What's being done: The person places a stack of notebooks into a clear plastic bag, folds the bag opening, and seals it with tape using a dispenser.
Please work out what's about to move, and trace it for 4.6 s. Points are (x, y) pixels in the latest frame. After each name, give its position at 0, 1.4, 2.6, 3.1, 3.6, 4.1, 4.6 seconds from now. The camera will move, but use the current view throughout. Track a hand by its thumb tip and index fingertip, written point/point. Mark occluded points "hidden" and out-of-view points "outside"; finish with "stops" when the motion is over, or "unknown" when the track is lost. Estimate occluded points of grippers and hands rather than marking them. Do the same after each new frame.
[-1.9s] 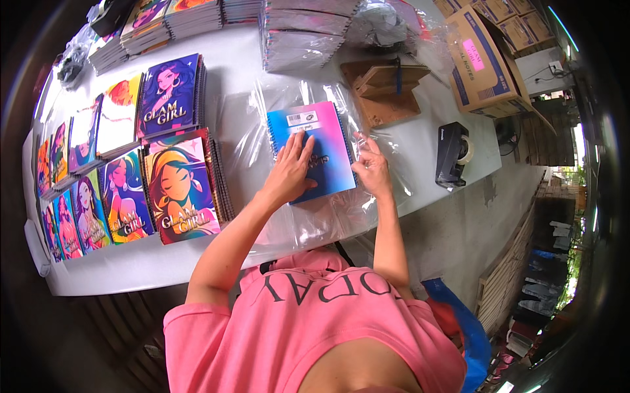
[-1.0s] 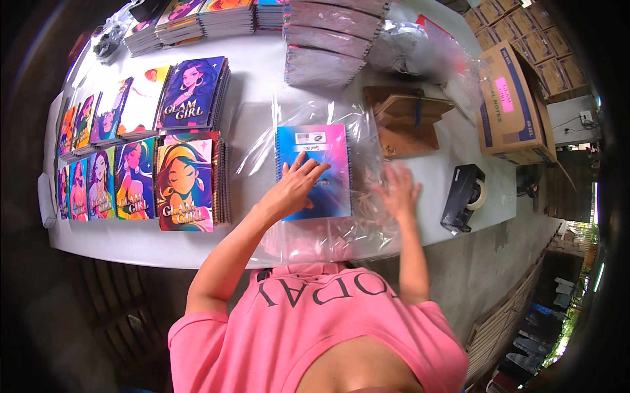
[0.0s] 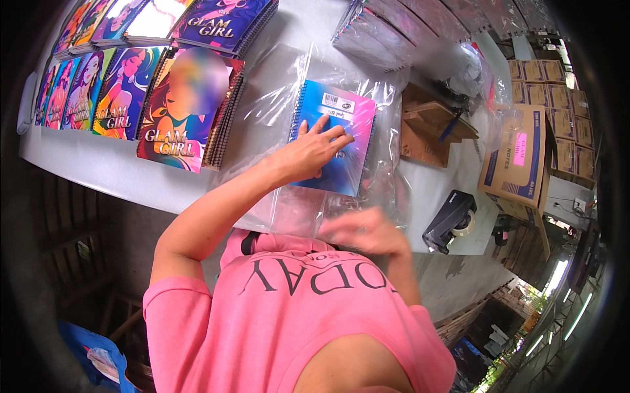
stack of spiral notebooks with blue-pink back cover: (332, 140) (330, 143) (320, 137) (319, 135) (329, 138) (330, 140) (340, 168)
clear plastic wrapping bag: (332, 152) (331, 153) (320, 155) (319, 152) (328, 152) (327, 151) (339, 171)
left hand: (315, 172)/(350, 140) (337, 128)/(337, 115) (302, 138)/(319, 99) (302, 138)/(318, 97) (315, 146)/(329, 96) (319, 145)/(307, 81) (309, 206)/(283, 123)
right hand: (341, 236)/(326, 222) (333, 151)/(328, 90) (452, 238)/(446, 241) (429, 253)/(425, 249) (336, 136)/(332, 139) (349, 138)/(377, 137) (342, 187)/(387, 154)

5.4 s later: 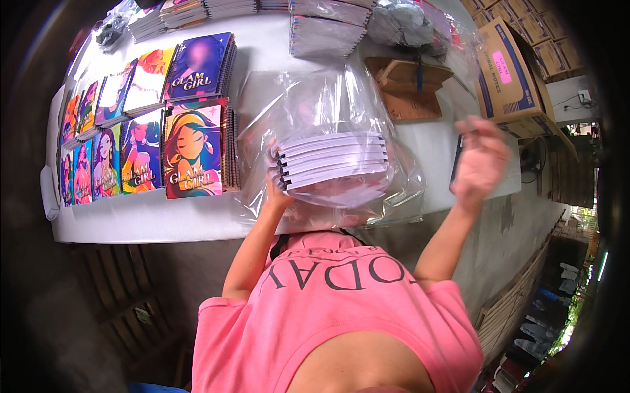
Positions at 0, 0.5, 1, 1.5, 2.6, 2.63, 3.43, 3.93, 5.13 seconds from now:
stack of spiral notebooks with blue-pink back cover: (332, 162) (331, 158) (331, 157) (328, 158) (331, 152) (331, 152) (334, 155) (338, 148) (325, 152)
clear plastic wrapping bag: (332, 162) (331, 163) (336, 162) (333, 167) (334, 159) (334, 159) (328, 159) (348, 162) (330, 165)
left hand: (310, 173)/(279, 144) (304, 183)/(319, 169) (315, 197)/(340, 176) (325, 199)/(346, 173) (317, 208)/(354, 175) (317, 208)/(354, 176) (286, 106)/(297, 72) (304, 218)/(328, 159) (284, 202)/(340, 170)
right hand: (459, 189)/(482, 139) (367, 196)/(381, 154) (470, 195)/(497, 188) (363, 195)/(376, 185) (373, 176)/(353, 157) (370, 177)/(349, 158) (359, 180)/(339, 167) (489, 180)/(496, 171) (331, 152)/(313, 90)

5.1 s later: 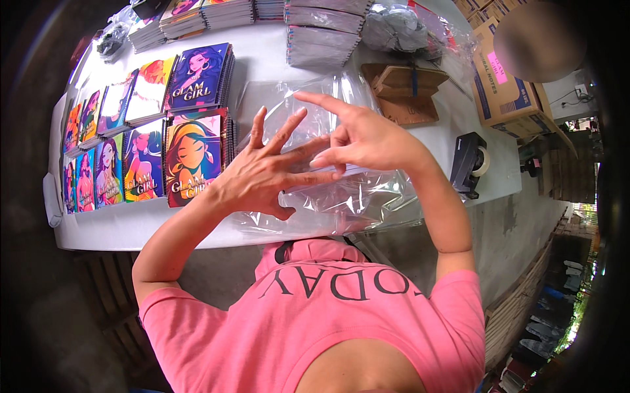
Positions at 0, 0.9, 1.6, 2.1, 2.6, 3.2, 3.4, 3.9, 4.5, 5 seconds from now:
stack of spiral notebooks with blue-pink back cover: (320, 159) (324, 154) (323, 162) (326, 164) (325, 154) (323, 153) (322, 152) (329, 155) (335, 154) (339, 150)
clear plastic wrapping bag: (325, 172) (329, 162) (325, 150) (325, 159) (327, 157) (327, 156) (325, 156) (329, 160) (339, 157) (361, 150)
left hand: (281, 210)/(335, 177) (318, 183)/(308, 165) (310, 107)/(319, 104) (308, 154)/(304, 142) (308, 180)/(325, 174) (314, 179)/(317, 181) (312, 179)/(315, 181) (313, 187)/(332, 179) (332, 191)/(347, 137) (289, 210)/(261, 138)
right hand: (325, 159)/(306, 100) (364, 181)/(364, 150) (335, 148)/(331, 110) (338, 140)/(335, 132) (414, 183)/(405, 172) (477, 185)/(469, 184) (471, 207)/(467, 197) (430, 189)/(414, 193) (318, 183)/(317, 195) (363, 190)/(360, 164)

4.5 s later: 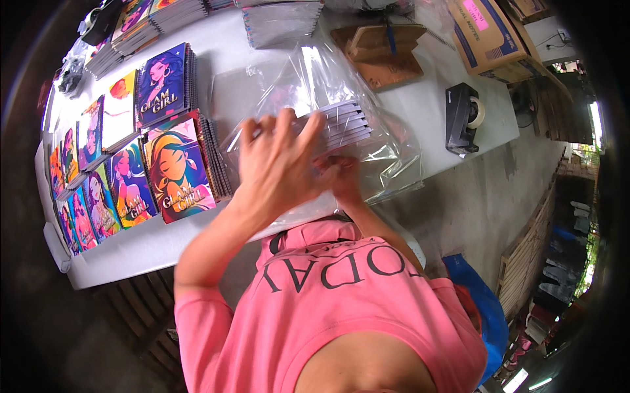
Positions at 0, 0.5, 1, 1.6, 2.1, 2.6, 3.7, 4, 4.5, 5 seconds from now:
stack of spiral notebooks with blue-pink back cover: (320, 133) (323, 129) (309, 166) (310, 167) (310, 167) (310, 167) (320, 153) (322, 151) (324, 148) (321, 154)
clear plastic wrapping bag: (325, 136) (347, 125) (313, 168) (313, 170) (316, 179) (312, 167) (317, 152) (317, 157) (313, 157) (320, 161)
left hand: (325, 173)/(328, 114) (281, 207)/(234, 139) (325, 202)/(286, 171) (204, 102)/(213, 76) (295, 214)/(272, 213) (271, 219)/(232, 192) (276, 216)/(320, 168) (263, 217)/(313, 164) (257, 219)/(305, 168) (262, 219)/(315, 169)
right hand: (309, 166)/(310, 178) (357, 164)/(350, 137) (365, 188)/(362, 160) (402, 188)/(402, 101) (352, 196)/(358, 183) (365, 199)/(384, 130) (299, 101)/(288, 98) (468, 104)/(470, 96) (475, 140)/(467, 140) (428, 138)/(417, 103)

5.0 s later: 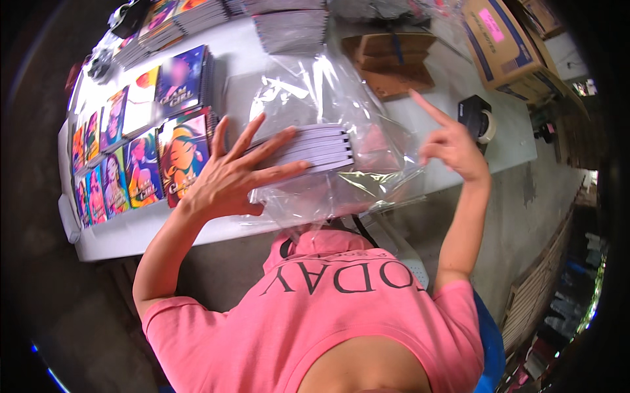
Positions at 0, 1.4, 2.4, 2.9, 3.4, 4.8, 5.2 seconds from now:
stack of spiral notebooks with blue-pink back cover: (300, 152) (290, 163) (296, 154) (301, 152) (295, 154) outside hidden
clear plastic wrapping bag: (310, 162) (298, 153) (300, 159) (301, 158) (301, 159) outside hidden
left hand: (252, 213)/(302, 168) (290, 154)/(279, 129) (285, 182)/(295, 177) (280, 178)/(292, 176) (288, 180)/(296, 173) (157, 29)/outside unknown
right hand: (424, 145)/(414, 109) (302, 141)/(317, 77) (489, 152)/(493, 152) (488, 174)/(482, 164) (454, 171)/(446, 167) unknown

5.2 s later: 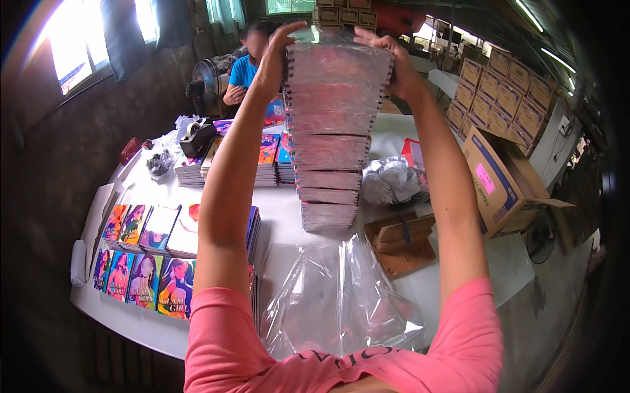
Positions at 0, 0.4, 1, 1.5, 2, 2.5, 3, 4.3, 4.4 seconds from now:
clear plastic sheets: (337, 300) (337, 300) (323, 312) (328, 311) (329, 309) (329, 305) (325, 305) (306, 310) (307, 311)
brown wooden stand: (404, 242) (404, 242) (404, 242) (404, 242) (404, 242) (400, 239) (401, 246) (393, 249) (393, 249)
left hand: (287, 32)/(301, 25) (296, 160)/(286, 132) (296, 332)/(282, 311) (325, 336)/(336, 320) (296, 279)/(287, 262) (360, 300)/(360, 273) (361, 296)/(354, 263) (236, 340)/(229, 340) (228, 340)/(227, 345)
right hand: (378, 34)/(360, 26) (436, 106)/(436, 91) (385, 295)/(392, 276) (368, 287)/(380, 268) (345, 274)/(351, 255) (404, 230)/(393, 219) (412, 233)/(404, 225) (270, 306)/(260, 281) (269, 308)/(259, 281)

